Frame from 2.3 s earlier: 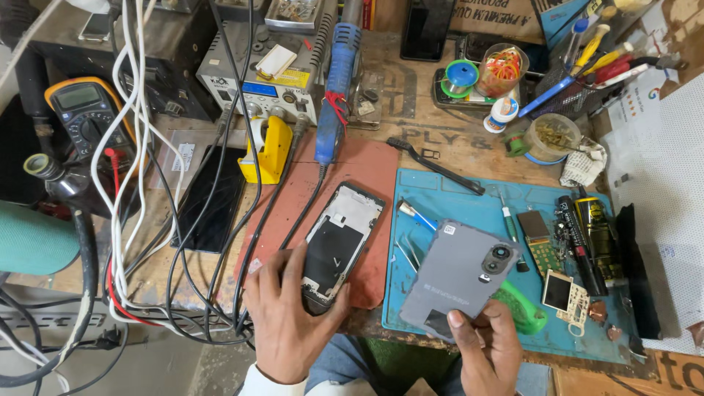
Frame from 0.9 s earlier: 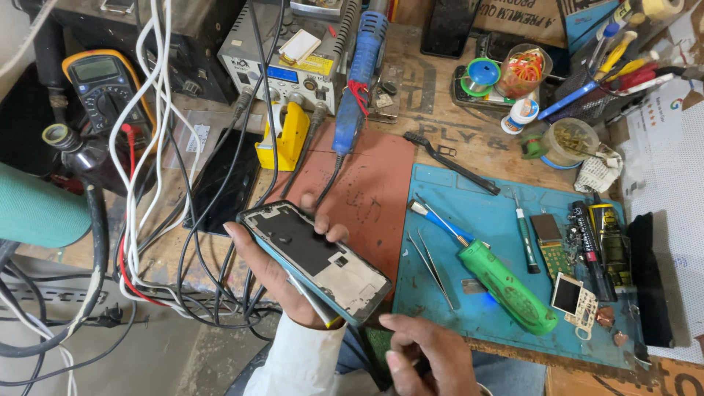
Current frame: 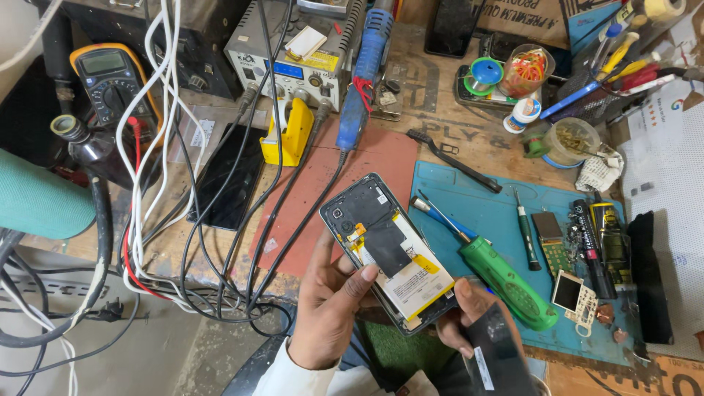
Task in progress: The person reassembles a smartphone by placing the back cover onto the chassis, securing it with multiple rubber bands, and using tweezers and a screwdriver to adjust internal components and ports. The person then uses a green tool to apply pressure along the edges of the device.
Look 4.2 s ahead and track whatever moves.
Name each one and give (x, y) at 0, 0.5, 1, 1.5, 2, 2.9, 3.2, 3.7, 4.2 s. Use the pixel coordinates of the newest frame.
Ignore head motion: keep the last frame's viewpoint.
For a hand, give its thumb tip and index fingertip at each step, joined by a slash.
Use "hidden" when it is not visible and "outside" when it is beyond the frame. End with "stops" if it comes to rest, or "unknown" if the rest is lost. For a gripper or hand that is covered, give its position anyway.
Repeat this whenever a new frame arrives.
smartphone chassis: (391, 253) (392, 259) (393, 262) (390, 261) (344, 259) (365, 259) (366, 259) (367, 256) (405, 306)
dark green phone back cover: (500, 354) (452, 369) (446, 373) (450, 370) (541, 344) (502, 306) (398, 264) (372, 254) (406, 309)
left hand: (372, 270)/(348, 214) (386, 292)/(353, 219) (385, 293)/(359, 223) (392, 302)/(355, 225) (301, 266)/(346, 224) (371, 274)/(357, 220) (336, 263)/(359, 221) (340, 267)/(351, 234) (366, 296)/(378, 257)
right hand: (469, 281)/(433, 299) (441, 299)/(429, 293) (435, 303)/(426, 289) (428, 302)/(419, 294) (496, 321)/(455, 296) (561, 325)/(486, 258) (393, 310)/(408, 256) (367, 305)/(376, 250) (421, 277)/(424, 240)

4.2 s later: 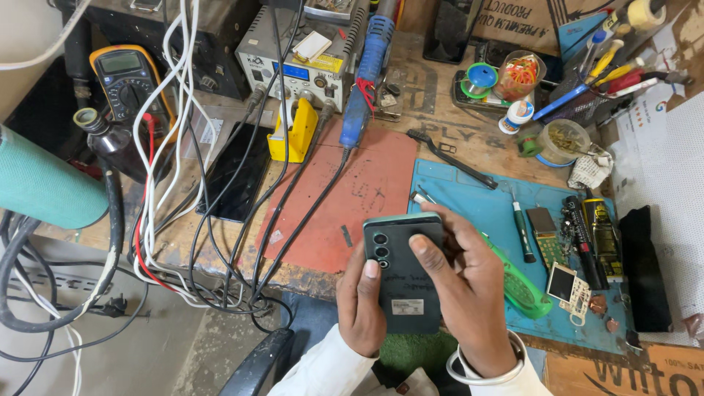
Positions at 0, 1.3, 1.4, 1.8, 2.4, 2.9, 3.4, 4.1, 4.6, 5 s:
smartphone chassis: (404, 272) (349, 272) (351, 272) (399, 290) (353, 212) (356, 214) (353, 209) (367, 208) (383, 226) (387, 225)
dark green phone back cover: (405, 275) (349, 274) (351, 274) (408, 288) hidden hidden hidden (371, 201) (384, 221) (387, 221)
thin metal pin tool: hidden hidden hidden hidden hidden hidden hidden (447, 130) (403, 208) (408, 207)
left hand: (368, 264)/(379, 232) (297, 240)/(325, 251) (295, 237)/(325, 245) (388, 302)/(424, 262) (350, 208)/(349, 195) (356, 214)/(352, 197) (353, 210)/(351, 194) (349, 233)/(356, 202) (367, 237)/(382, 216) (371, 239)/(383, 216)
right hand: (419, 242)/(421, 212) (379, 291)/(393, 290) (384, 292)/(393, 297) (422, 281)/(403, 298) (517, 239)/(514, 228) (526, 62)/(534, 54) (479, 82)/(476, 75) (457, 137)/(459, 123) (420, 211)/(418, 198) (422, 211)/(421, 198)

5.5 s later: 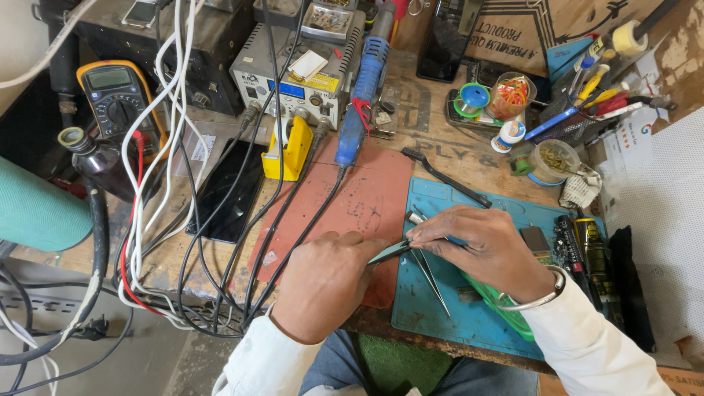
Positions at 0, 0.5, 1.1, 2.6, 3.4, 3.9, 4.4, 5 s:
smartphone chassis: (385, 254) (386, 257) (390, 262) (355, 235) (358, 240) (362, 263) (360, 293) (389, 305)
red rubber band: hidden hidden hidden hidden (512, 70) (472, 229) (401, 272) (488, 327)
thin metal pin tool: (406, 239) hidden hidden (538, 99) hidden hidden hidden hidden
left hand: (367, 270)/(381, 247) (363, 272)/(384, 243) (366, 274)/(382, 258) (357, 233)/(354, 207) (357, 238)/(356, 217) (360, 264)/(361, 239) (348, 298)/(342, 241) (381, 332)/(383, 279)
right hand: (422, 251)/(420, 238) (425, 261)/(415, 247) (436, 260)/(422, 247) (541, 105)/(544, 97) (522, 64)/(531, 52) (475, 233)/(471, 216) (494, 294)/(486, 292) (583, 378)/(543, 226)

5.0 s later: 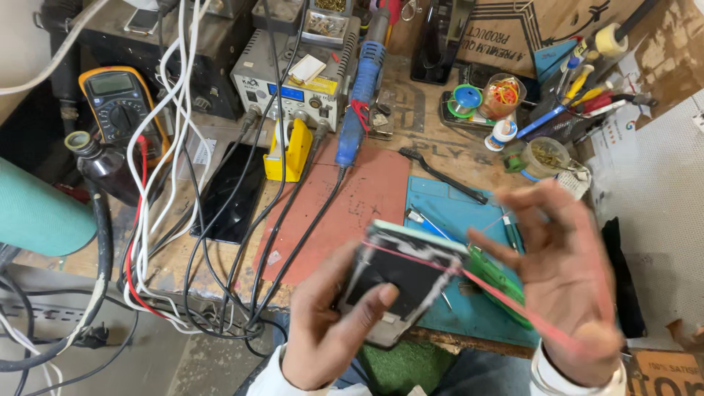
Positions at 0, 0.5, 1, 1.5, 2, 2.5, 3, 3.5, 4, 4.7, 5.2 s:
smartphone chassis: (398, 283) (411, 292) (449, 328) (432, 314) (423, 311) (420, 316) (410, 323) (414, 336) (407, 351) (410, 364) (400, 348)
dark green phone back cover: hidden hidden hidden hidden hidden hidden (423, 326) (416, 337) (408, 351) (410, 364) (400, 348)
red rubber band: (489, 289) (471, 263) (468, 298) (448, 276) (438, 276) (432, 277) (419, 268) (432, 292) (426, 298) (423, 321) (407, 305)
left hand: (392, 306)/(392, 260) (406, 288)/(388, 245) (442, 340)/(432, 279) (425, 310)/(407, 261) (421, 305)/(403, 250) (417, 305)/(400, 258) (410, 301)/(402, 258) (416, 313)/(436, 277) (398, 311)/(450, 333) (389, 307)/(443, 333) (361, 283)/(440, 292)
right hand: (571, 321)/(533, 201) (641, 279)/(620, 281) (475, 319)/(458, 285) (486, 312)/(503, 278) (470, 306)/(481, 293) (467, 313)/(481, 273) (462, 316)/(472, 272) (433, 324)/(452, 292) (443, 315)/(455, 274) (432, 335)/(430, 293) (470, 309)/(454, 279)

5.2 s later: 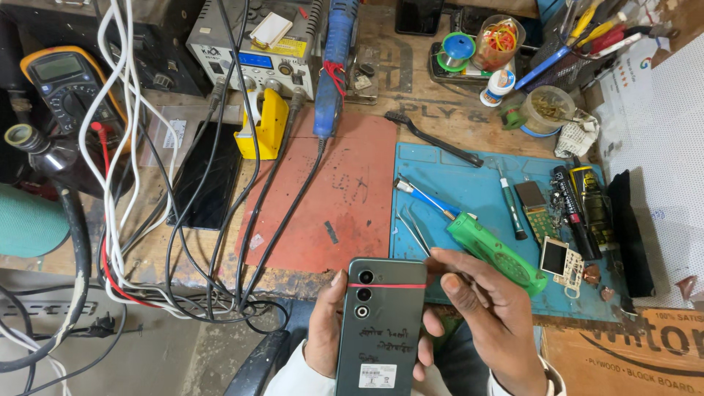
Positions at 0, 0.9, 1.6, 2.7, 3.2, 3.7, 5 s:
smartphone chassis: (381, 332) (375, 333) (380, 338) (384, 339) (386, 337) (363, 303) (348, 237)
dark green phone back cover: (381, 332) (375, 333) (380, 338) (384, 339) (386, 337) (365, 296) (348, 237)
red rubber band: (387, 286) (380, 284) (385, 291) (389, 293) (390, 288) (320, 256) (354, 291)
left hand: (338, 266)/(422, 270) (329, 265)/(418, 281) (333, 273)/(423, 283) (336, 271)/(429, 287) (343, 276)/(427, 285) (305, 275)/(350, 250) (343, 235)/(338, 215)
right hand: (456, 287)/(438, 255) (431, 311)/(432, 283) (438, 301)/(437, 274) (438, 301)/(439, 269) (465, 304)/(440, 268) (395, 339)/(402, 317) (513, 30)/(515, 18)

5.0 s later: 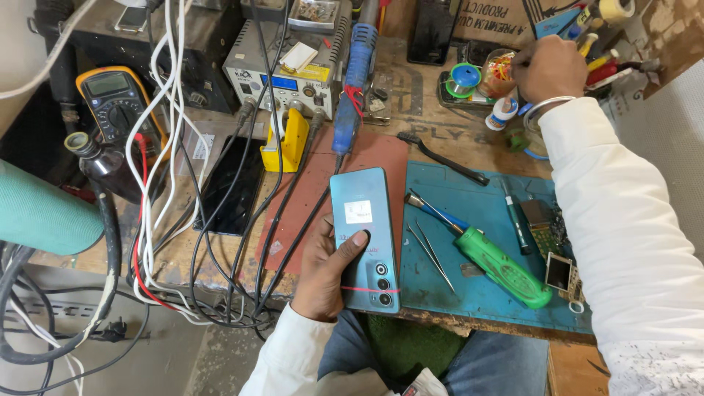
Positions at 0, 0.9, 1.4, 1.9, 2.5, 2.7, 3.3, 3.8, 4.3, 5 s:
smartphone chassis: (365, 240) (362, 249) (387, 290) (353, 282) (494, 379) (341, 301) (450, 324) (462, 375) (449, 343) (426, 332)
dark green phone back cover: (365, 240) (362, 249) (387, 290) (353, 282) (344, 298) (341, 304) (452, 324) (462, 375) (449, 346) hidden
red rubber band: (370, 289) (369, 298) (374, 344) (367, 336) (355, 349) (351, 355) hidden hidden hidden (374, 304)
yellow rubber band: hidden (492, 70) (481, 278) (488, 259) (451, 329) (409, 292) (459, 314) (473, 371) (465, 349) (509, 369)
left hand: (362, 236)/(356, 220) (355, 234)/(359, 214) (392, 283)/(391, 260) (333, 256)/(344, 245) (464, 367)/(449, 349) (364, 294)/(373, 275) (449, 346)/(429, 325) (468, 388)/(437, 294) (462, 376)/(445, 309) (468, 369)/(475, 378)
right hand: (513, 63)/(515, 53) (505, 75)/(507, 60) (480, 316)/(457, 248) outside (459, 331)/(435, 270) (544, 287)/(530, 301) (460, 353)/(445, 296) (496, 351)/(460, 312) (486, 312)/(469, 297) (552, 268)/(506, 276)

